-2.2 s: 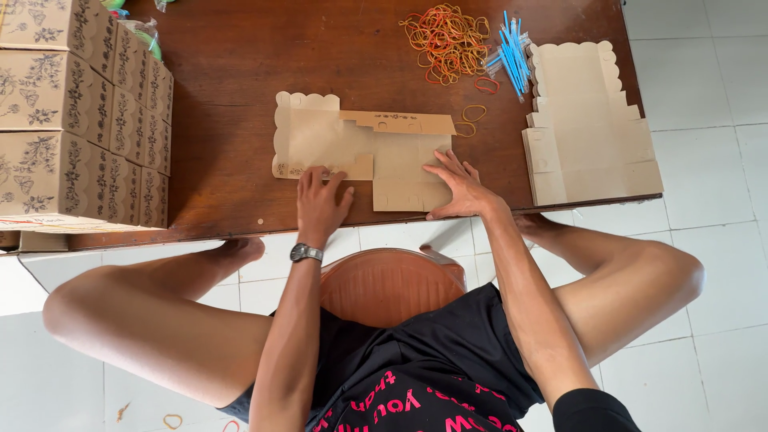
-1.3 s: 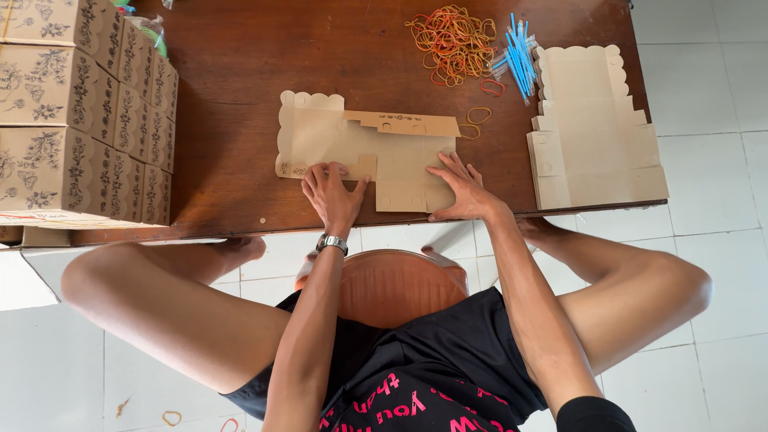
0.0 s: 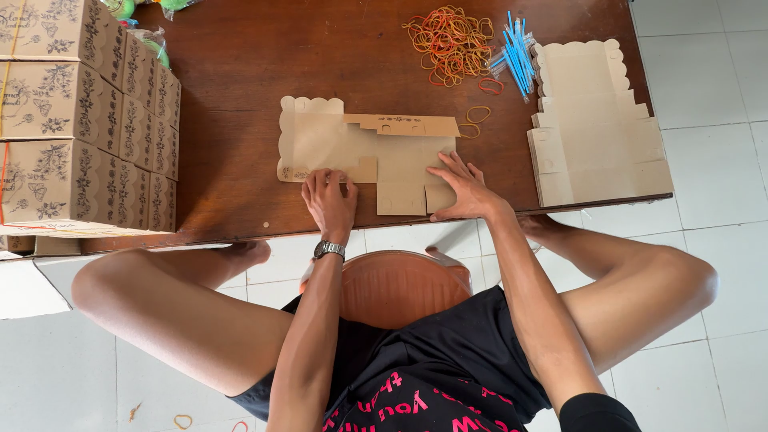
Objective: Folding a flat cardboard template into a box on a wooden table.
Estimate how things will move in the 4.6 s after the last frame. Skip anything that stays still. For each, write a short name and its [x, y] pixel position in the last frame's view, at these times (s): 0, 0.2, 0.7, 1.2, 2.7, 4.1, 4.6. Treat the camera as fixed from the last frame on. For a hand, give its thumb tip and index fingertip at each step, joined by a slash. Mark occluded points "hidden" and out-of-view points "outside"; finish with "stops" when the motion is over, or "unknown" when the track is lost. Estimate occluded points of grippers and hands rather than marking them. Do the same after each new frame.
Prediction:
left hand: [347, 184]/[344, 180] [353, 184]/[343, 180] [368, 184]/[344, 180] [357, 185]/[343, 180] [361, 213]/[369, 203] [366, 211]/[374, 183] [376, 193]/[373, 179]
right hand: [430, 225]/[428, 172] [429, 227]/[427, 173] [429, 226]/[427, 172] [428, 225]/[427, 172] [430, 219]/[429, 169] [413, 200]/[429, 170] [405, 180]/[429, 170]

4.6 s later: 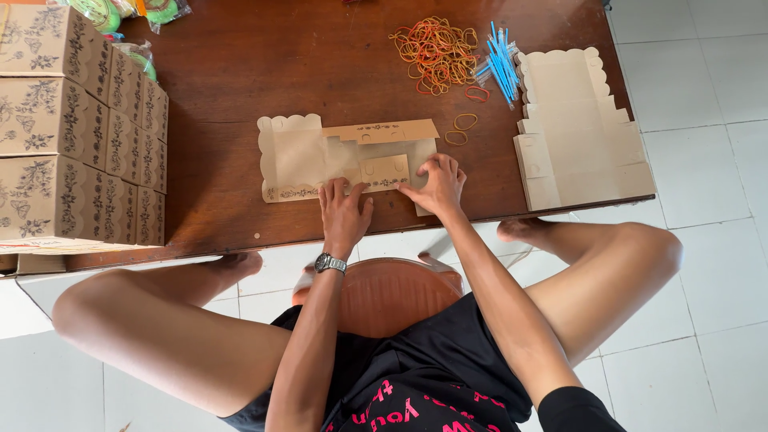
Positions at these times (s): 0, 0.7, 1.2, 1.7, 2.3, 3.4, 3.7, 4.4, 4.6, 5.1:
brown cardboard box template: [350, 158] [350, 159] [350, 158] [350, 158] [349, 157] [350, 158] [350, 157] [347, 159] [346, 159] [334, 157]
left hand: [368, 202]/[365, 187] [385, 189]/[363, 189] [367, 194]/[358, 192] [360, 193]/[357, 193] [361, 193]/[356, 192] [387, 189]/[359, 184] [377, 193]/[359, 190] [392, 202]/[400, 189] [396, 205]/[400, 189] [381, 214]/[396, 203]
right hand: [397, 188]/[420, 178] [397, 187]/[418, 179] [396, 188]/[418, 178] [386, 184]/[416, 176] [390, 189]/[418, 174] [413, 187]/[418, 175] [414, 187]/[418, 174] [424, 180]/[416, 175] [431, 179]/[418, 170] [434, 191]/[429, 171]

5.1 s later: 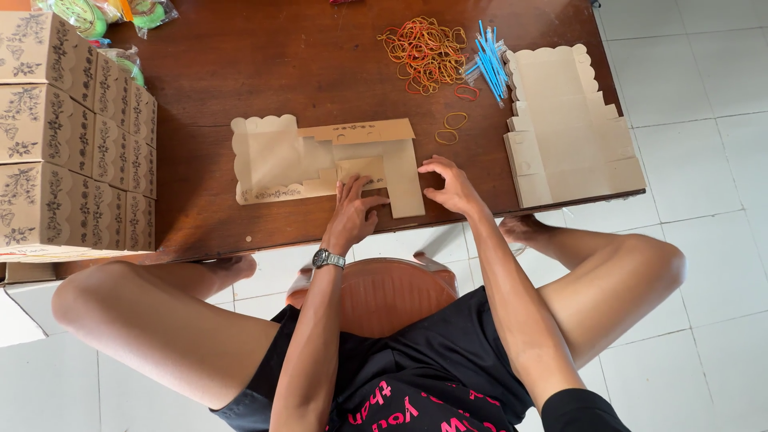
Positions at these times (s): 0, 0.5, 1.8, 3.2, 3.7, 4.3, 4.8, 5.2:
left hand: [373, 215]/[388, 204] [376, 214]/[389, 184] [379, 213]/[392, 185] [378, 210]/[389, 186] [377, 210]/[388, 187] [403, 184]/[385, 186] [390, 186]/[381, 185] [385, 187]/[380, 183]
right hand: [426, 191]/[420, 170] [425, 187]/[422, 171] [403, 179]/[414, 176] [399, 184]/[415, 175] [408, 181]/[416, 177] [420, 175]/[421, 174] [420, 175]/[422, 174] [410, 177]/[421, 175]

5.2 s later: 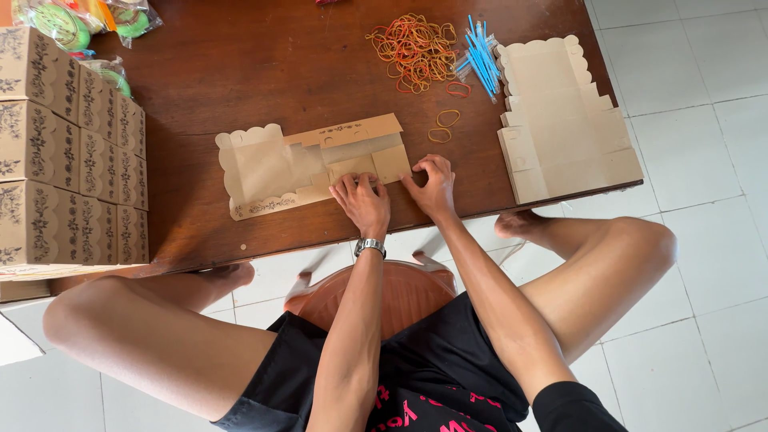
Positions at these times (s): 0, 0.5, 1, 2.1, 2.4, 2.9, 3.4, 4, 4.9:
brown cardboard box template: [313, 166] [313, 165] [313, 164] [323, 152] [334, 151] [335, 154] stops
left hand: [379, 186]/[373, 183] [378, 184]/[373, 182] [396, 182]/[374, 181] [363, 199]/[364, 186] [360, 204]/[353, 199] [356, 202]/[328, 183] [365, 208]/[339, 180] [367, 239]/[353, 192] [350, 243]/[336, 199]
right hand: [403, 176]/[414, 173] [407, 175]/[412, 170] [410, 174]/[413, 170] [424, 159]/[425, 151] [405, 168]/[408, 154] [390, 202]/[404, 179] [386, 205]/[402, 185] [390, 213]/[379, 175] [374, 185]/[380, 176]

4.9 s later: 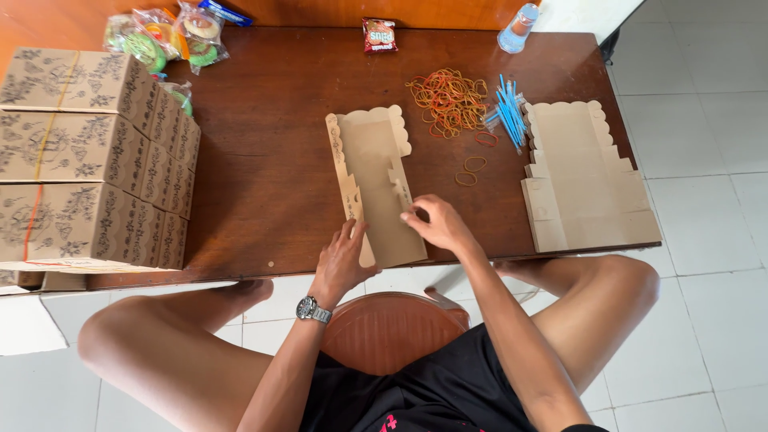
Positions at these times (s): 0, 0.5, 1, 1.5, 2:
right hand: [404, 218]/[410, 211] [414, 166]/[425, 164] [388, 161]/[407, 139] [380, 135]/[393, 114] [380, 138]/[388, 102]

